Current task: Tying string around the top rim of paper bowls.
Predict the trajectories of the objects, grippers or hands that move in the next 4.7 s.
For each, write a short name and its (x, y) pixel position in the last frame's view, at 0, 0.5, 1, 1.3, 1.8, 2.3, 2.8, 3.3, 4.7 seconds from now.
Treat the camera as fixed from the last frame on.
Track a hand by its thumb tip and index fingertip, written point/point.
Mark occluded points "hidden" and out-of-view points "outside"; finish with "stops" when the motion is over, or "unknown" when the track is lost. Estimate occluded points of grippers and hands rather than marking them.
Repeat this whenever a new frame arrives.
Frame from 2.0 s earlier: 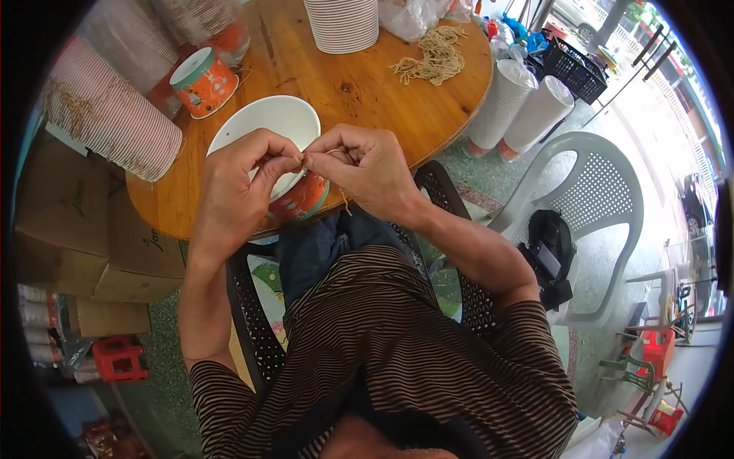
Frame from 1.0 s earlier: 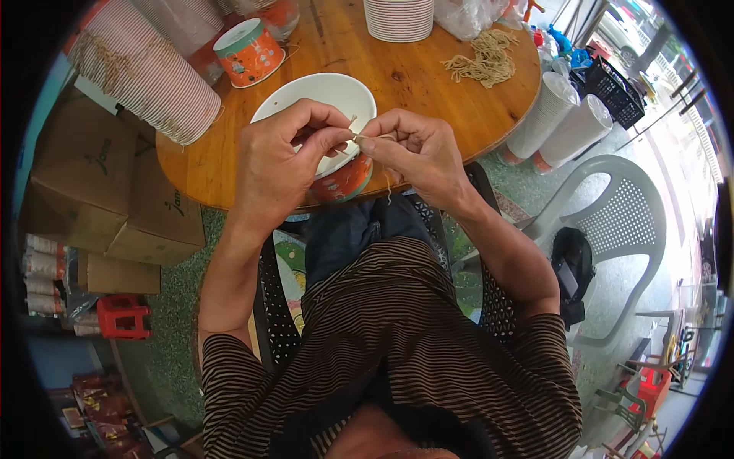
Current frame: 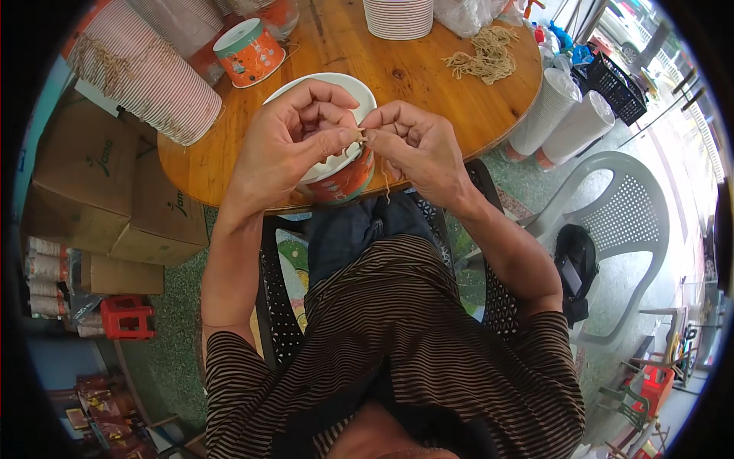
orange paper bowl with white inside: (327, 133) (332, 132) (332, 133) (331, 135) (331, 135) (331, 135) (331, 137) (332, 132) (336, 121)
piece of tan string: (372, 142) (375, 131) (382, 131) (385, 131) (380, 132) (371, 130) (369, 137) (382, 138) (416, 120)
left hand: (352, 132)/(352, 106) (355, 117)/(354, 97) (359, 121)/(356, 103) (358, 121)/(356, 104) (358, 120)/(356, 106) (361, 122)/(359, 107) (349, 138)/(352, 110) (340, 141)/(346, 126) (392, 129)/(390, 127)
right hand: (371, 135)/(363, 132) (370, 137)/(367, 127) (372, 143)/(380, 122) (380, 138)/(380, 109) (378, 139)/(374, 131) (382, 134)/(382, 126) (385, 140)/(388, 133) (408, 133)/(404, 123) (409, 120)/(407, 115)

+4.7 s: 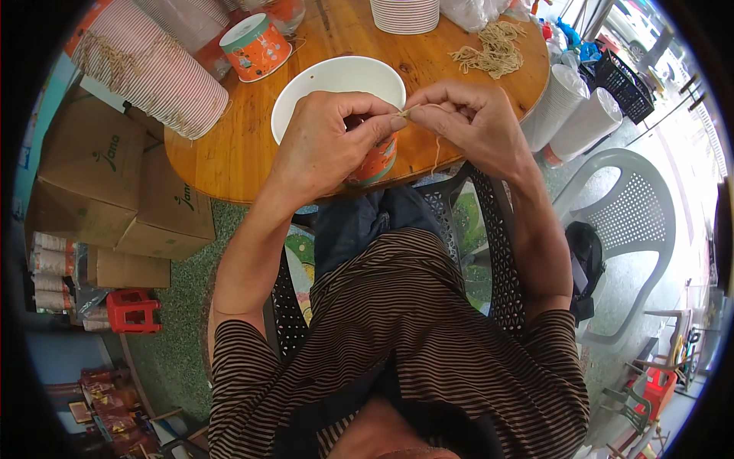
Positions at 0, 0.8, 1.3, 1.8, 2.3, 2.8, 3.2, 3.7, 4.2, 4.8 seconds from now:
orange paper bowl with white inside: (342, 114) (339, 112) (339, 111) (326, 110) (330, 107) (314, 109) (313, 111) (296, 109) stops
piece of tan string: (422, 112) (429, 124) (429, 134) (400, 155) (377, 169) (378, 152) (385, 120) (297, 51) (347, 60) (354, 76)
left hand: (398, 121)/(396, 119) (405, 117)/(400, 109) (374, 149)/(378, 141) (360, 141)/(375, 111) (369, 140)/(374, 120) (264, 129)/(267, 122) (248, 127)/(264, 122) (389, 123)/(396, 97) (295, 134)/(308, 106) (336, 131)/(327, 90)
right hand: (415, 112)/(413, 107) (418, 108)/(421, 108) (475, 124)/(476, 122) (447, 182)/(451, 179) (386, 198)/(391, 193) (487, 167)/(473, 164) (525, 136)/(508, 102) outside (432, 38)/(422, 50) (370, 132)/(380, 139)

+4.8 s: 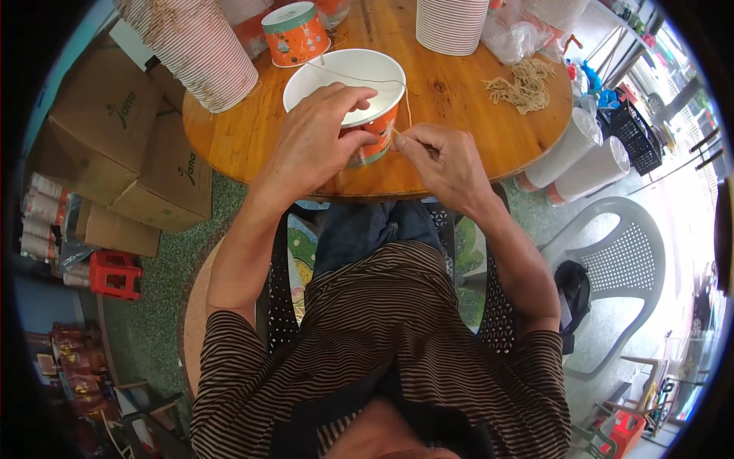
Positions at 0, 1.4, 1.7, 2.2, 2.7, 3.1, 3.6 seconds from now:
orange paper bowl with white inside: (347, 103) (348, 104) (345, 105) (342, 105) (333, 103) stops
piece of tan string: (401, 85) (392, 84) (390, 82) (384, 81) (368, 88) (360, 93) (371, 93)
left hand: (374, 134)/(374, 93) (347, 112)/(371, 106) (359, 113)/(378, 112) (365, 113)/(367, 119) (348, 93)/(341, 102) (348, 77)/(341, 89) (367, 101)/(356, 91)
right hand: (406, 142)/(412, 150) (386, 134)/(396, 146) (383, 131)/(391, 141) (379, 129)/(386, 139) (385, 126)/(389, 115) (360, 118)/(367, 106) (367, 109)/(364, 112)

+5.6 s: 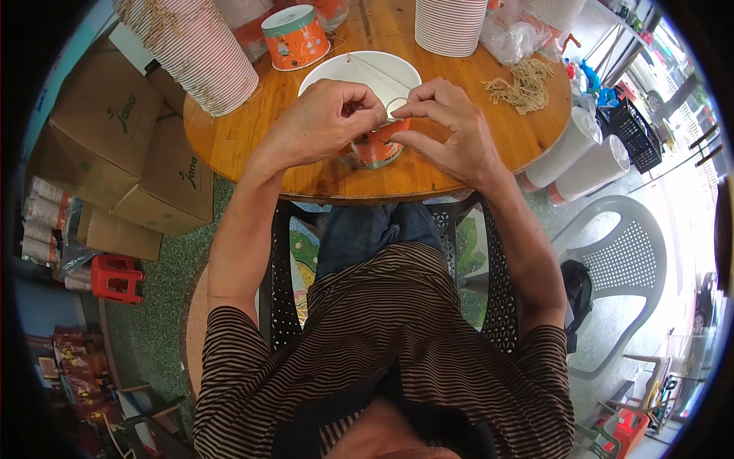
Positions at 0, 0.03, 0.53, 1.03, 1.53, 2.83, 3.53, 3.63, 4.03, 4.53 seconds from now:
piece of tan string: (395, 92) (395, 92) (397, 87) (390, 92) (386, 92) (383, 100) (386, 101) (386, 101) (381, 100) (380, 102)
left hand: (385, 113)/(379, 125) (386, 114)/(379, 125) (377, 102)/(378, 103) (386, 125)/(389, 109) (377, 113)/(382, 111) (375, 125)/(366, 117) (373, 123)/(378, 116) (374, 123)/(377, 116) (375, 127)/(374, 119) (372, 127)/(369, 129)
right hand: (406, 131)/(405, 115) (403, 132)/(404, 115) (402, 128)/(405, 122) (399, 127)/(397, 122) (396, 125)/(395, 107) (392, 135)/(395, 131) stops

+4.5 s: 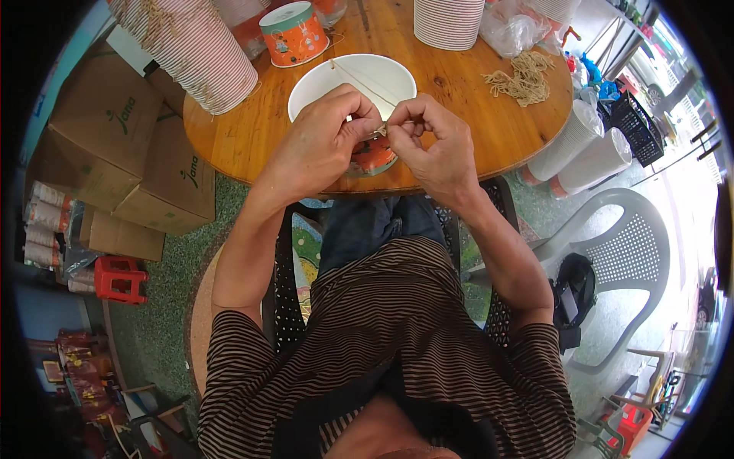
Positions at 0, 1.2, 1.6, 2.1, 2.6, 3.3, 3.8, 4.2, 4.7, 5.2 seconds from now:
piece of tan string: (378, 95) (389, 96) (387, 97) (388, 98) (390, 95) (392, 93) (394, 92) stops
left hand: (371, 121)/(368, 123) (370, 128)/(365, 131) (371, 126)/(365, 131) (376, 127)/(368, 133) (380, 130)/(375, 127) (376, 129)/(376, 112) (368, 132)/(376, 114) (381, 133)/(387, 118) (389, 125)/(388, 122) (393, 130)/(388, 127)
right hand: (394, 130)/(395, 121) (408, 145)/(394, 136) (400, 147)/(391, 136) (387, 149)/(390, 134) (399, 135)/(399, 129) (405, 133)/(407, 127) (410, 126)/(413, 123) (414, 119)/(415, 118) (420, 115)/(411, 105) (417, 116)/(415, 120)

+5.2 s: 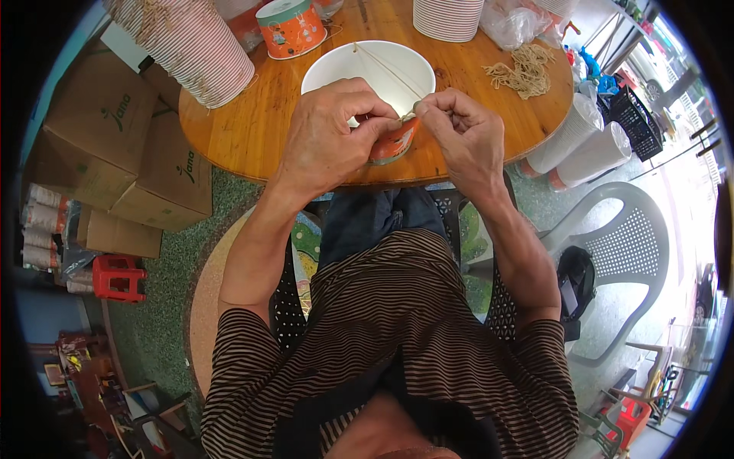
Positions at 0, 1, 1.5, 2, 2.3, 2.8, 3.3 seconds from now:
piece of tan string: (401, 83) (412, 78) (402, 77) (404, 79) (404, 81) (398, 77) (358, 58)
left hand: (396, 122)/(391, 119) (383, 108)/(389, 91) (394, 110)/(397, 90) (393, 112)/(402, 91) (393, 113)/(402, 93) (390, 117)/(408, 98) (311, 55)/(324, 38)
right hand: (421, 109)/(418, 112) (435, 120)/(436, 109) (409, 115)/(410, 109) (418, 119)/(420, 115) (414, 115)/(415, 110) (417, 115)/(422, 110) (428, 187)/(429, 99)

